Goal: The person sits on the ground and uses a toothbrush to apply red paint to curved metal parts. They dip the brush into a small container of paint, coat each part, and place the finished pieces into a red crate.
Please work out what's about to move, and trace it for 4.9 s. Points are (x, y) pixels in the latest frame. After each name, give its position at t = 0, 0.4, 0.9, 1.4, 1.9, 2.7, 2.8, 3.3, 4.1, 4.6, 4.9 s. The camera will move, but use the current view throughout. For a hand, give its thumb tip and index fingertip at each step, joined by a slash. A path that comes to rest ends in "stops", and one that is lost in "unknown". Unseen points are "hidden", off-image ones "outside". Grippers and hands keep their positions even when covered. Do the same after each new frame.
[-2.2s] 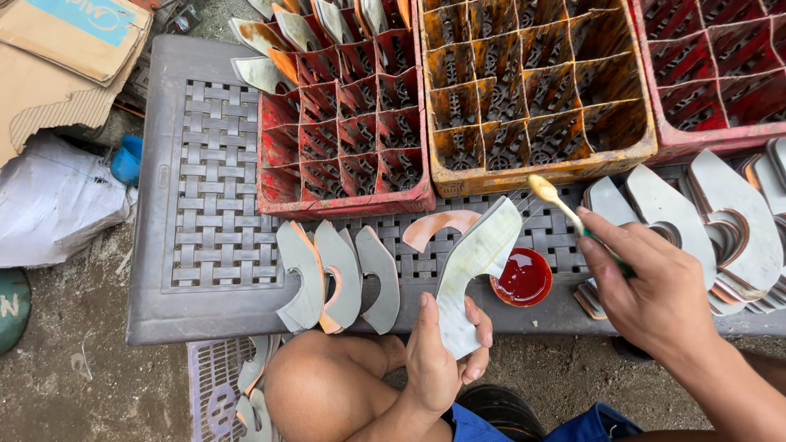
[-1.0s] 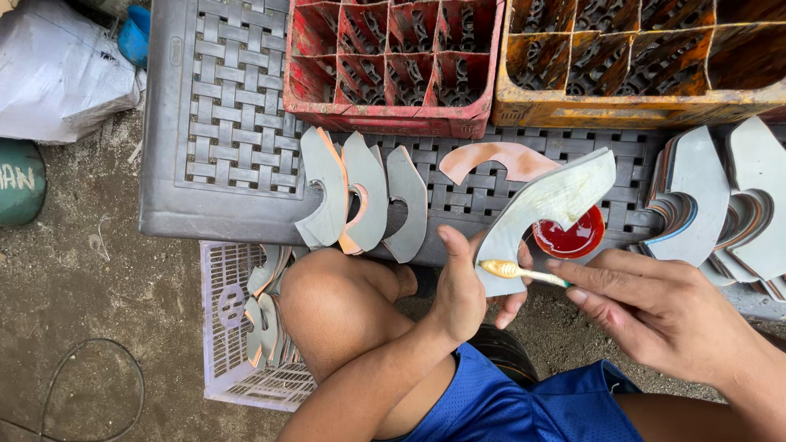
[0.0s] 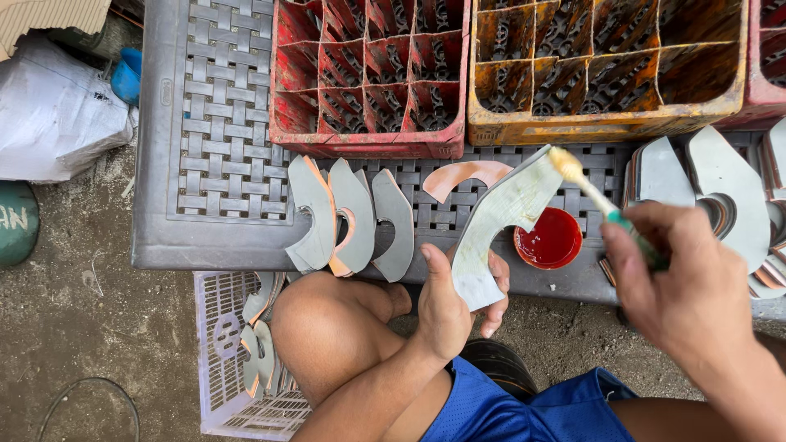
green and white toothbrush: (609, 210) (600, 225) (603, 210) (657, 163) (664, 232) (705, 196) (686, 232) (589, 257) (582, 282) (583, 280) (558, 297)
bunch of curved gray plates: (494, 216) (490, 211) (487, 208) (498, 213) (555, 245) (570, 253) (565, 247) (543, 241) (535, 230) stops
left hand: (420, 249)/(494, 270) (429, 244)/(491, 270) (435, 245)/(489, 270) (439, 250)/(493, 276) (532, 295)/(508, 259) (532, 304)/(511, 267) (531, 303)/(510, 266) (526, 291)/(502, 258) (531, 308)/(489, 247) (487, 271)/(473, 218) (488, 273)/(469, 217)
right hand: (595, 236)/(628, 214) (601, 241)/(628, 220) (605, 239)/(632, 222) (655, 201)/(683, 191) (660, 297)/(663, 249) (704, 224)/(711, 196) (681, 257)/(683, 221) (614, 280)/(616, 249) (623, 311)/(606, 275) (603, 311)/(592, 277) (591, 325)/(570, 288)

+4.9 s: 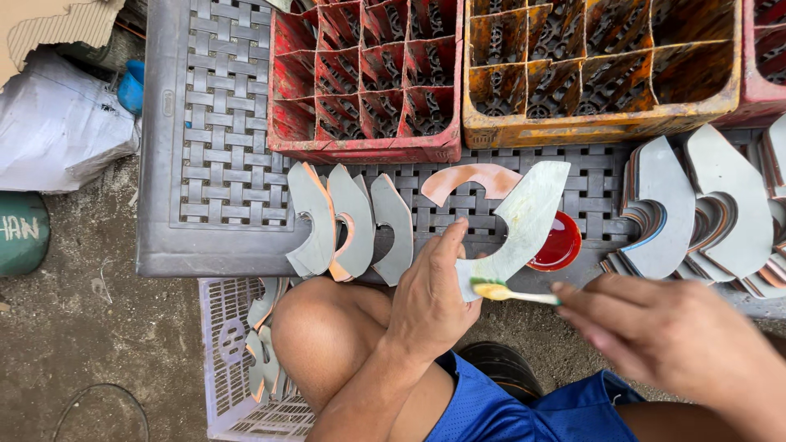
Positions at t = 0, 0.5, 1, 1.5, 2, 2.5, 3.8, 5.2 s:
green and white toothbrush: (550, 300) (607, 253) (651, 211) (554, 317) (625, 261) (589, 246) (573, 290) (596, 245)
bunch of curved gray plates: (523, 237) (517, 236) (535, 245) (557, 293) (540, 245) (445, 220) (462, 228) (520, 305)
left hand: (481, 277)/(460, 223) (474, 274)/(459, 223) (480, 269)/(468, 234) (508, 320)/(518, 235) (573, 344)/(550, 254) (465, 251)/(461, 220) (485, 262)/(480, 230) (511, 350)/(547, 312)
right hand: (583, 328)/(561, 291) (613, 290)/(609, 258) (660, 234)/(671, 206) (561, 337)/(565, 306) (553, 298)/(583, 292) (592, 267)/(608, 248) (580, 307)/(586, 284) (605, 276)/(597, 241)

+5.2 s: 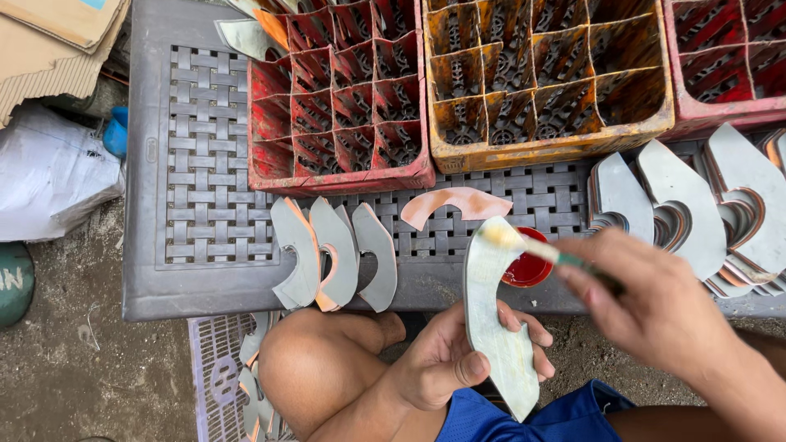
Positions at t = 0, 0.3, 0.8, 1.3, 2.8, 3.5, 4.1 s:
green and white toothbrush: (556, 257) (550, 263) (565, 260) (608, 241) (587, 239) (609, 229) (601, 196)
bunch of curved gray plates: (486, 319) (485, 319) (475, 311) (487, 268) (502, 280) (489, 269) (488, 271)
left hand: (479, 364)/(513, 324) (480, 370)/(511, 328) (481, 367)/(505, 319) (469, 310)/(467, 268) (447, 312)/(470, 276) (448, 302)/(459, 267) (445, 303)/(460, 269)
right hand: (567, 285)/(557, 253) (563, 281)/(552, 250) (563, 269)/(559, 241) (625, 260)/(617, 231) (600, 266)/(590, 239) (609, 254)/(604, 225) (600, 235)/(595, 209)

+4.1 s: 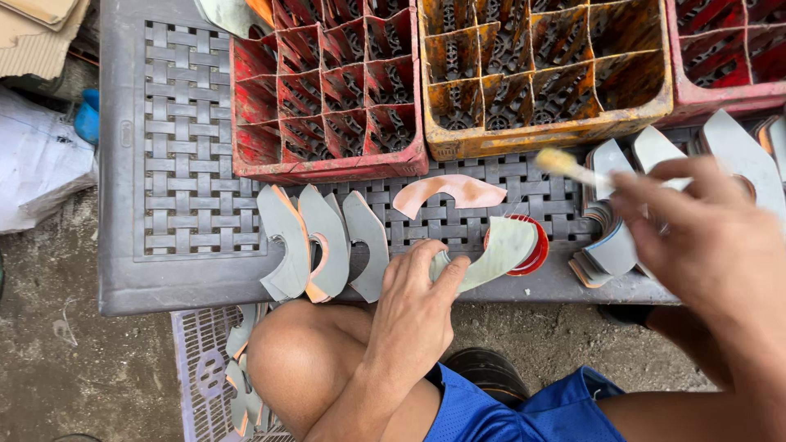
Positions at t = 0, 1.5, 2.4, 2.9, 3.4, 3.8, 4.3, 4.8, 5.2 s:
green and white toothbrush: (610, 185) (499, 348) outside outside outside outside (566, 166) (583, 228) (553, 244)
bunch of curved gray plates: (491, 260) (449, 255) outside outside outside (271, 2) stops
left hand: (446, 293)/(462, 258) (443, 256)/(466, 262) (406, 240)/(377, 209) (438, 255)/(407, 214) (438, 257)/(404, 211) (425, 248)/(395, 208) (344, 228)/(337, 218) (421, 204)/(414, 187) (427, 218)/(414, 208)
right hand: (607, 225)/(604, 199) (526, 327)/(458, 291) outside (271, 8)/outside (271, 17)/outside (288, 17)/outside (532, 169)/(518, 112) (587, 252)/(612, 214) (573, 266)/(580, 250)

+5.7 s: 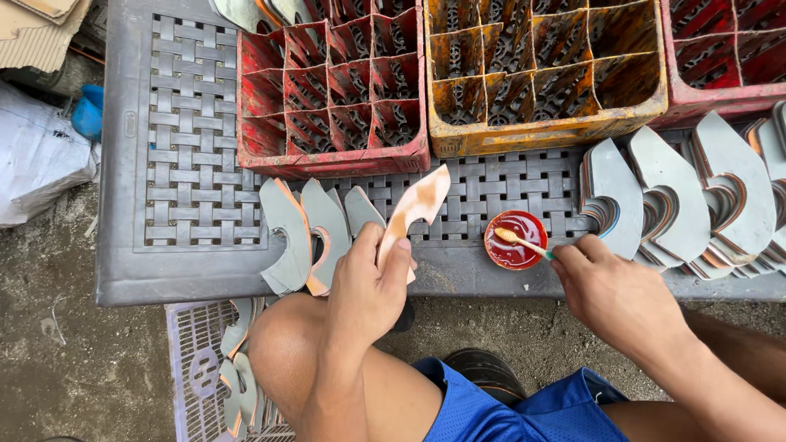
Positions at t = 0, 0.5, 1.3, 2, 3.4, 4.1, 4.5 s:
green and white toothbrush: (545, 254) (548, 276) (641, 256) (489, 246) (558, 250) (501, 251) (543, 240)
curved copper-colored plate: (408, 211) (396, 214) (398, 201) (466, 193) (477, 194) (481, 198) (487, 206)
left hand: (403, 237)/(396, 250) (400, 235)/(389, 247) (401, 228)/(397, 237) (453, 251)/(455, 239) (455, 256)/(456, 243) (436, 282)/(464, 251) (406, 278)/(464, 255)
right hand: (563, 268)/(569, 254) (564, 296)/(566, 279) (665, 266)/(628, 264) (519, 266)/(506, 230) (594, 264)/(567, 226) (542, 279)/(513, 243) (559, 268)/(533, 233)

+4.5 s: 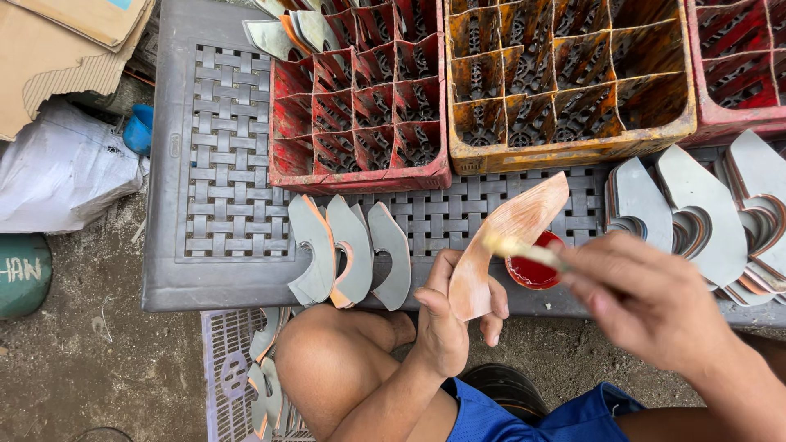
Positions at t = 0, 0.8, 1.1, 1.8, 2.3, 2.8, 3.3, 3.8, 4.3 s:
green and white toothbrush: (559, 263) (513, 278) (584, 206) (678, 214) (608, 250) (621, 269) (614, 241) (573, 250) (612, 213)
curved copper-colored plate: (497, 231) (487, 226) (485, 225) (499, 225) (536, 265) (531, 261) (533, 266) (517, 246) (521, 249)
left hand: (420, 297)/(480, 274) (423, 290)/(471, 272) (430, 290)/(464, 275) (494, 296)/(478, 258) (524, 321)/(493, 288) (517, 312)/(489, 287) (514, 316)/(486, 288) (505, 300)/(475, 277) (510, 306)/(481, 276)
right hand: (576, 292)/(549, 255) (552, 294)/(533, 258) (579, 230)/(583, 201) (675, 237)/(679, 199) (641, 285)/(616, 249) (660, 285)/(623, 246) (648, 271)/(625, 230) (594, 287)/(573, 247) (622, 248)/(618, 213)

